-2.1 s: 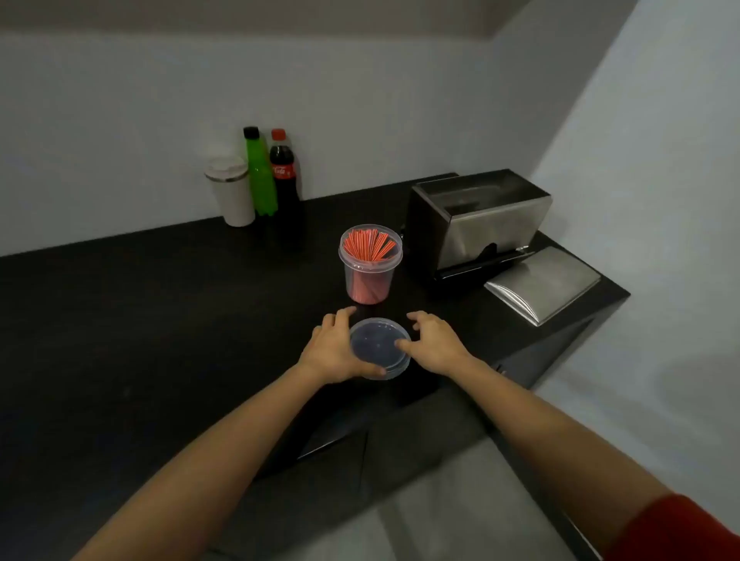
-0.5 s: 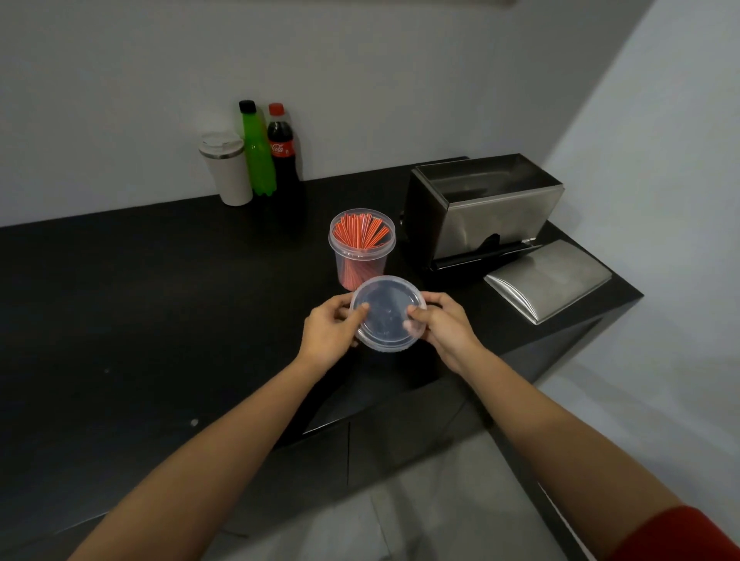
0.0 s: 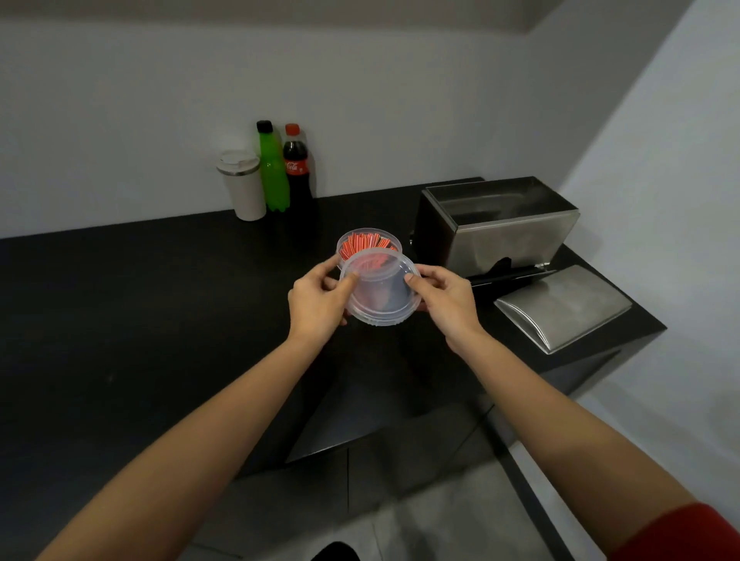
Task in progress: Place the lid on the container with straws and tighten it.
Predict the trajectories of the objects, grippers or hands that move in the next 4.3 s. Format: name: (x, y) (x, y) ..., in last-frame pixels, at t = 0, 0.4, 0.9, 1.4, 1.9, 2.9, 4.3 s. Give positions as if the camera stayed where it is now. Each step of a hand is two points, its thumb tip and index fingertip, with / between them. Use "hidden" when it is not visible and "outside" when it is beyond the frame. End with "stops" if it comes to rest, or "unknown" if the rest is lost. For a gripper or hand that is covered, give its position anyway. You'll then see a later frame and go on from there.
clear round plastic lid: (380, 287) (371, 235) (367, 239) stops
clear container of red straws: (369, 257) (369, 257) (369, 257) (369, 257) (369, 257) (367, 273) (367, 269)
left hand: (354, 270)/(337, 252) (347, 226)/(342, 220) (344, 230)/(342, 227) (344, 239)/(341, 235) (345, 238)/(341, 235) (360, 221)/(353, 242) (349, 222)/(351, 241)
right hand: (408, 274)/(408, 265) (399, 225)/(402, 218) (393, 231)/(395, 227) (392, 237)/(393, 232) (390, 238)/(391, 231) (378, 224)/(386, 245) (402, 229)/(388, 247)

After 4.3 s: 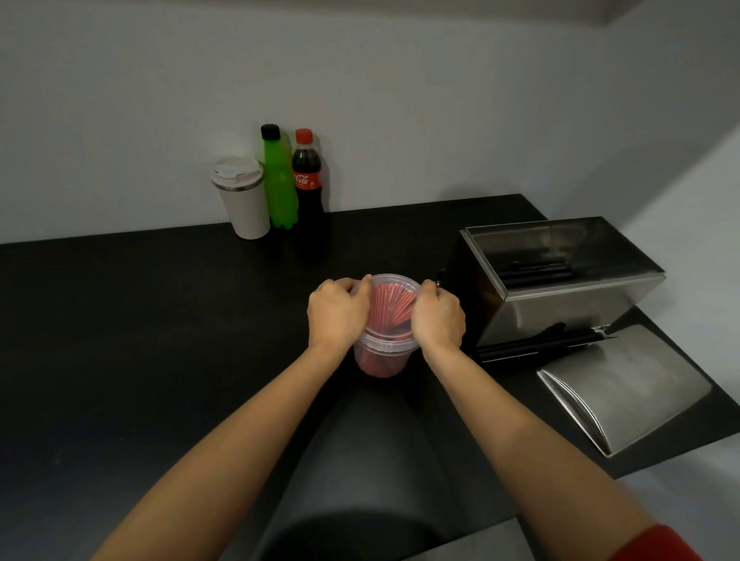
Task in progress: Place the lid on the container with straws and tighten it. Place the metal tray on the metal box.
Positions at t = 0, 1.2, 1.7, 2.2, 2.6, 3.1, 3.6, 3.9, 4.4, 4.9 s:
left hand: (366, 271)/(367, 293) (416, 304)/(354, 278) (379, 273)/(358, 305) (391, 264)/(370, 297) (392, 266)/(372, 294) (390, 263)/(374, 290) (369, 255)/(365, 251) (410, 274)/(404, 254) (574, 377)/(560, 332) (610, 437)/(587, 385)
right hand: (431, 280)/(412, 300) (433, 277)/(421, 293) (414, 268)/(405, 296) (417, 272)/(409, 293) (428, 280)/(414, 301) (414, 271)/(405, 299) (422, 265)/(424, 271) (441, 288)/(441, 289) (600, 380)/(596, 379) (668, 415)/(673, 398)

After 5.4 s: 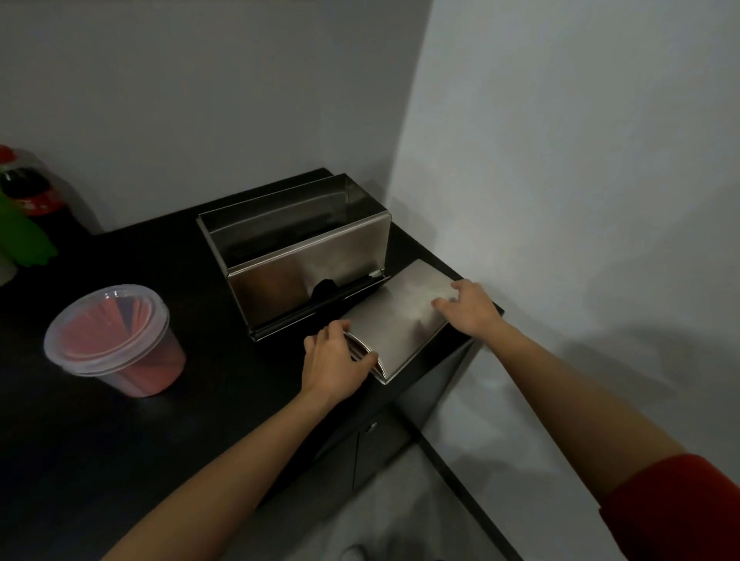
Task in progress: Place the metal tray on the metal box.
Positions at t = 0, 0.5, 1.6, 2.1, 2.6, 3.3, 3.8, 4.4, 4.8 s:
curved metal tray lid: (400, 317) (401, 317) (411, 324) (410, 324) (408, 324) (423, 337) (411, 320) (379, 260) (324, 201)
left hand: (373, 350)/(346, 319) (379, 345)/(333, 314) (370, 348)/(334, 315) (369, 348)/(334, 316) (367, 347)/(330, 316) (361, 331)/(322, 318) (351, 324)/(311, 315) (321, 273)/(269, 248) (261, 203)/(244, 189)
right hand: (431, 299)/(452, 285) (445, 285)/(455, 282) (456, 282)/(454, 293) (452, 275)/(456, 290) (439, 281)/(455, 296) (463, 298)/(457, 306) (460, 260)/(453, 271) (436, 214)/(437, 208) (382, 165)/(386, 160)

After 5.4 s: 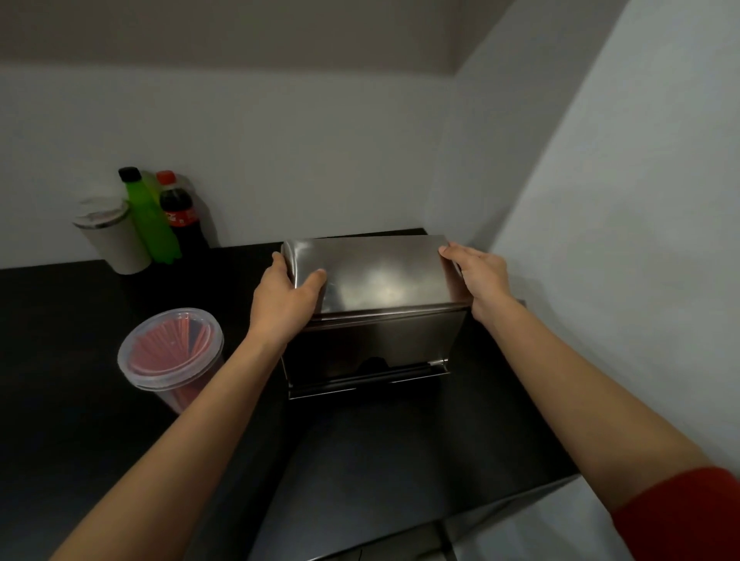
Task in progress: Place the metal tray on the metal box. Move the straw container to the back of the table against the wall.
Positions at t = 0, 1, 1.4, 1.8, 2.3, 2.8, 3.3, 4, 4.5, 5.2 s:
clear round plastic lid: (170, 347) (170, 347) (170, 347) (170, 347) (170, 347) (170, 347) (170, 347) (167, 345) (174, 333) (188, 289)
clear container of red straws: (180, 368) (180, 368) (180, 368) (180, 368) (180, 368) (180, 368) (180, 368) (174, 372) (182, 359) (197, 313)
curved metal tray lid: (373, 275) (364, 284) (363, 285) (360, 287) (362, 285) (363, 292) stops
left hand: (320, 268)/(274, 246) (310, 275)/(274, 255) (307, 279)/(282, 259) (308, 282)/(279, 260) (308, 281)/(271, 253) (279, 308)/(246, 271) (216, 357)/(174, 308) (167, 407)/(122, 319) (177, 385)/(153, 321) (193, 332)/(171, 284)
right hand: (436, 249)/(444, 245) (430, 252)/(434, 250) (432, 250)/(436, 245) (430, 254)/(434, 247) (423, 259)/(434, 248) (367, 282)/(380, 262) (263, 336)/(275, 301) (142, 392)/(217, 316) (157, 382)/(219, 301) (180, 330)/(226, 272)

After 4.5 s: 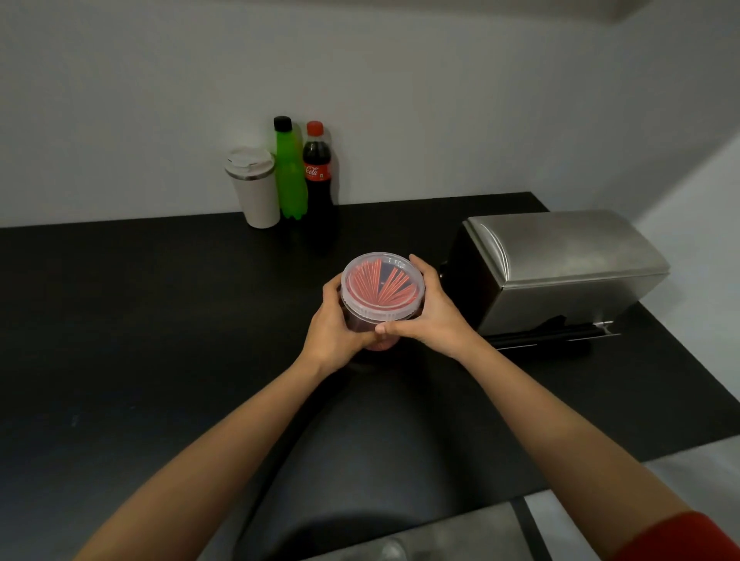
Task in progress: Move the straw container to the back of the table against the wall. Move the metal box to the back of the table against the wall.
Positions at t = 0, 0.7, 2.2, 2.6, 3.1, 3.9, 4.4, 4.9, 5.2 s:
clear round plastic lid: (382, 285) (371, 243) (374, 174) stops
clear container of red straws: (379, 310) (370, 266) (373, 194) stops
left hand: (388, 333)/(349, 272) (376, 285)/(343, 238) (369, 216)/(354, 190) (368, 213)/(351, 188) (368, 215)/(351, 191) (364, 219)/(340, 197) (365, 204)/(348, 179) (433, 217)/(408, 186) (502, 278)/(463, 215)
right hand: (376, 330)/(410, 256) (366, 282)/(394, 228) (368, 212)/(387, 192) (368, 211)/(386, 191) (367, 208)/(386, 190) (369, 212)/(396, 200) (376, 181)/(406, 173) (450, 178)/(483, 150) (538, 202)/(577, 174)

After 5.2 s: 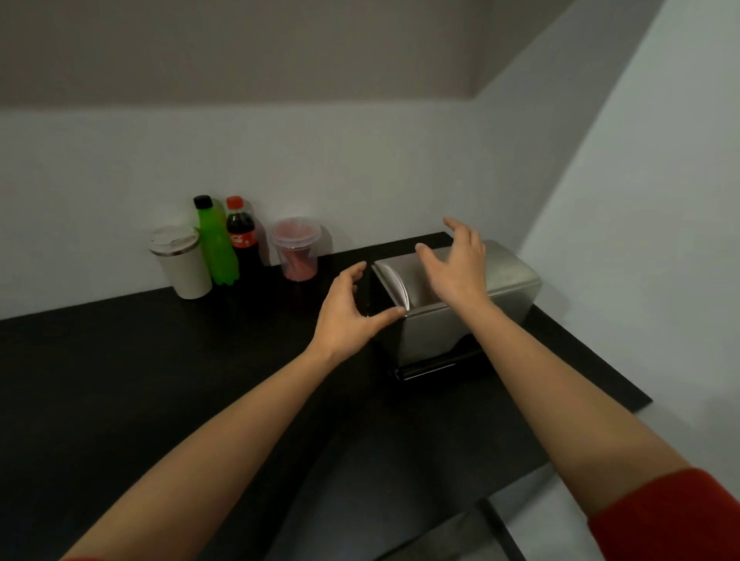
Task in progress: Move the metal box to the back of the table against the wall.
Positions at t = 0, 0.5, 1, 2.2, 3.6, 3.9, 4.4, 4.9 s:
curved metal tray lid: (460, 275) (460, 275) (460, 275) (432, 262) (386, 218) (382, 214) stops
stainless steel dispenser box: (452, 312) (452, 312) (452, 305) (432, 292) (388, 247) (385, 242) stops
left hand: (401, 308)/(364, 259) (449, 356)/(384, 294) (443, 369)/(384, 308) (426, 354)/(365, 287) (373, 287)/(339, 253) (368, 281)/(341, 249) stops
right hand: (419, 241)/(447, 215) (511, 269)/(548, 242) (504, 330)/(531, 290) (474, 329)/(485, 289) (417, 275)/(437, 241) (413, 270)/(431, 240) stops

